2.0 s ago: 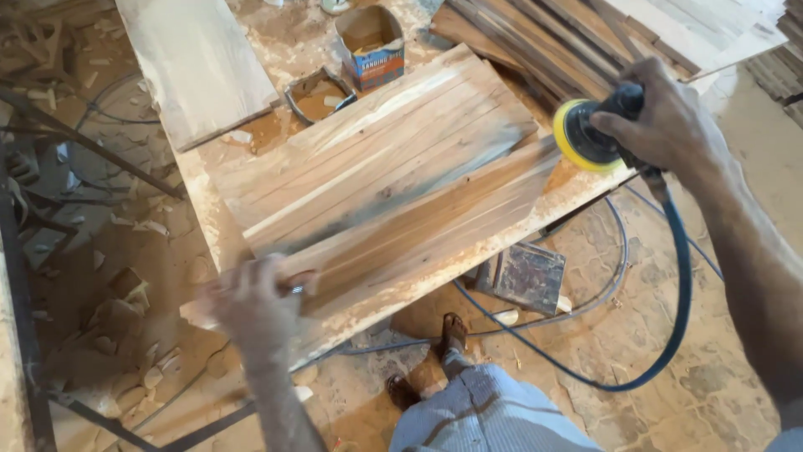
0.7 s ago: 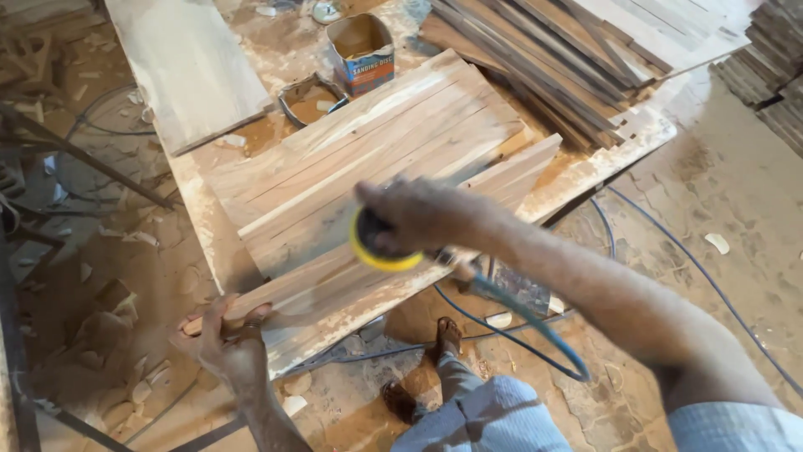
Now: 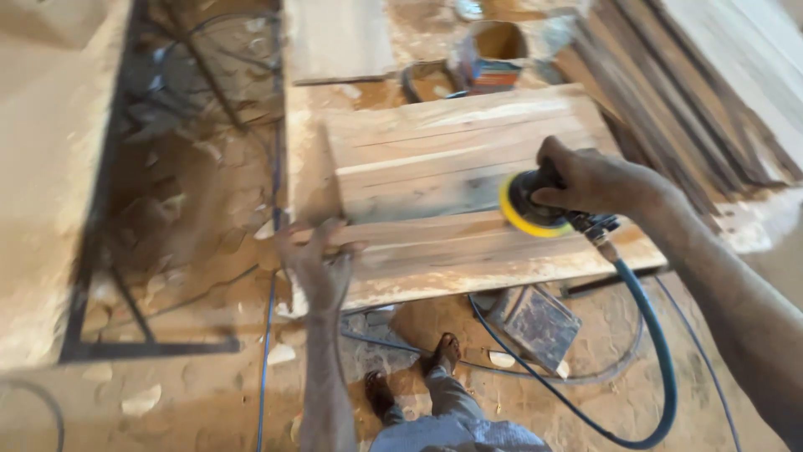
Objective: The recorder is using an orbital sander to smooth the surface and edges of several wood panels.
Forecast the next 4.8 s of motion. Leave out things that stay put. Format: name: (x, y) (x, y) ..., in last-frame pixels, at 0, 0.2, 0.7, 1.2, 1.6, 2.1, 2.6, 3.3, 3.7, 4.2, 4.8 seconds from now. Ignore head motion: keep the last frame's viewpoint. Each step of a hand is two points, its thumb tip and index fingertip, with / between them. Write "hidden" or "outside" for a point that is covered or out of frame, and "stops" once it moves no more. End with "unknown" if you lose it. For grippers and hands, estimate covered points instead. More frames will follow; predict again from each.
black and yellow orbital sander: (543, 201) (454, 215) (311, 248) (467, 223) (595, 198) (715, 196) (380, 212) (669, 225) (779, 251) (627, 149) (565, 126)
long wooden panel: (458, 245) (484, 243) (500, 233) (491, 242) (484, 243) (485, 247) (541, 245) (501, 248) (488, 258) (512, 241) (497, 221)
left hand: (364, 240)/(336, 218) (366, 238)/(305, 211) (347, 235)/(325, 220) (353, 246)/(313, 232) (355, 244)/(313, 238) (379, 252)/(337, 243) (366, 226)/(319, 213) (340, 199)/(331, 204) (303, 240)/(295, 241) (357, 237)/(344, 226) (563, 209)/(537, 214)
right hand: (539, 200)/(549, 167) (454, 216)/(463, 179) (300, 248)/(285, 206) (447, 223)/(456, 185) (580, 204)/(597, 179) (683, 183)/(691, 170) (367, 221)/(359, 181) (645, 237)/(672, 214) (762, 262)/outside (617, 157)/(647, 109) (454, 98)/(453, 101)

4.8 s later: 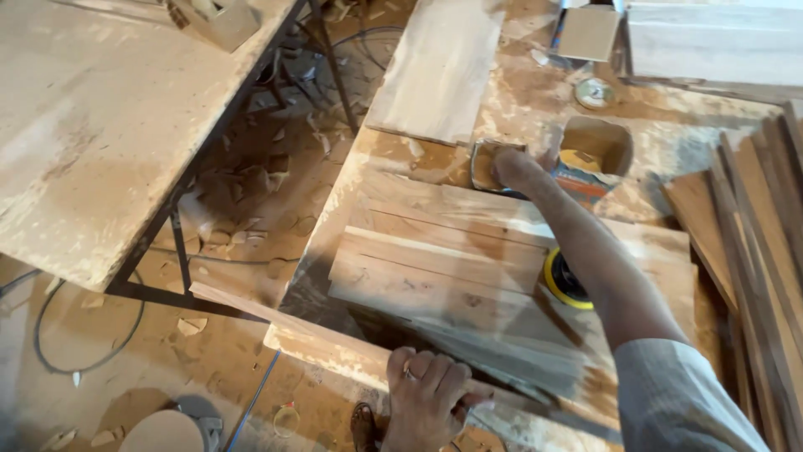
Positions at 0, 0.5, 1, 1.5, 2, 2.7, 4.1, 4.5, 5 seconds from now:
long wooden panel: (408, 367) (398, 365) (407, 361) (399, 365) (392, 361) (373, 367) (383, 370) stops
small white glue bottle: (498, 173) (498, 173) (498, 173) (498, 173) (498, 173) hidden (527, 366) (527, 380) (526, 384)
left hand: (491, 391)/(461, 378) (484, 390)/(454, 376) (492, 387)/(464, 358) (489, 395)/(466, 370) (499, 410)/(477, 372) (466, 394)/(461, 377) (489, 407)/(466, 380) stops
right hand: (500, 172)/(500, 175) (491, 165)/(490, 167) (518, 307)/(518, 302) (519, 416)/(502, 397) (540, 221)/(533, 201) (494, 160)/(500, 155) (519, 376)/(521, 355) (517, 394)/(519, 372) (515, 395)/(517, 375)

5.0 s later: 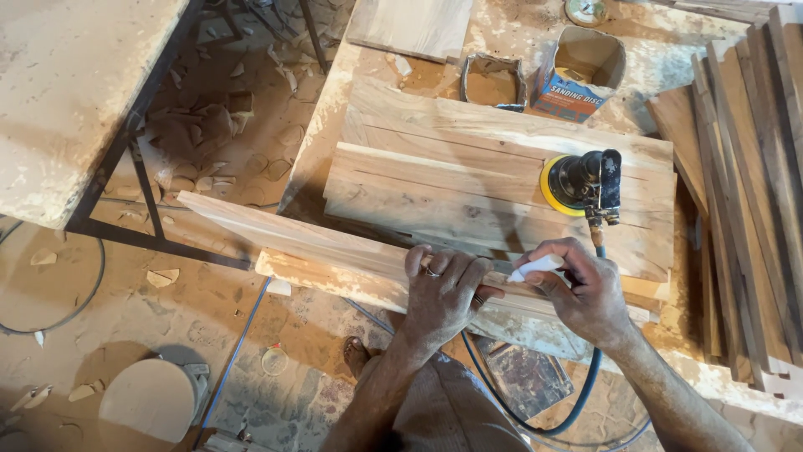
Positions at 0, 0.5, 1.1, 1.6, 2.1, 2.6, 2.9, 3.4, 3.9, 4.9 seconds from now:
long wooden panel: (404, 269) (404, 267) (407, 267) (405, 264) (407, 274) (411, 267) (410, 268) (410, 267) (410, 267) (427, 270)
small white glue bottle: (538, 266) (539, 267) (539, 271) (537, 284) (549, 251) (545, 284) (546, 279) (533, 280) (530, 282) (516, 112)
left hand: (507, 290)/(484, 268) (509, 290)/(486, 268) (510, 290)/(487, 268) (507, 288)/(487, 264) (507, 272)/(494, 242) (496, 289)/(485, 269) (499, 289)/(487, 271) (502, 291)/(491, 269) (502, 295)/(491, 272) (492, 292)/(479, 268)
right hand: (529, 275)/(531, 257) (535, 275)/(534, 259) (541, 268)/(532, 262) (553, 284)/(538, 278) (564, 254)/(559, 243) (536, 292)/(537, 274) (542, 287)/(540, 271) (538, 286)/(542, 279) (548, 290)/(542, 282) (512, 108)/(523, 93)

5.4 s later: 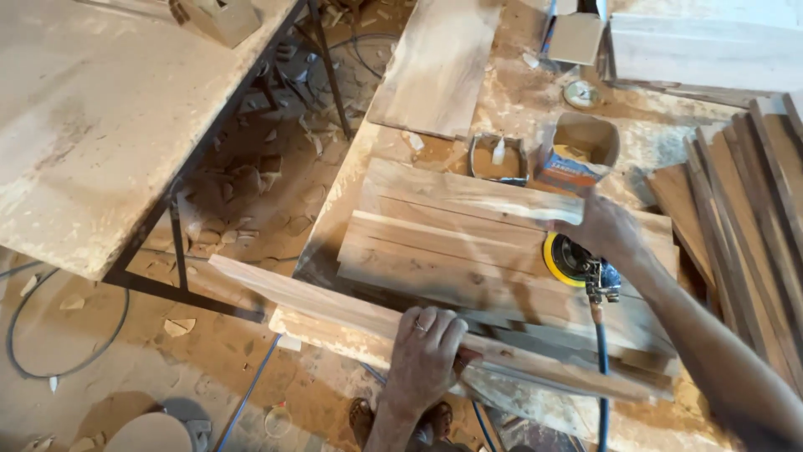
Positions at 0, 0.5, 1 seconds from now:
black and yellow orbital sander: (577, 257) (586, 261) (579, 434)
long wooden panel: (427, 336) (417, 328) (388, 347)
right hand: (552, 214)/(581, 178) (593, 249)/(640, 223) (597, 412)/(628, 361)

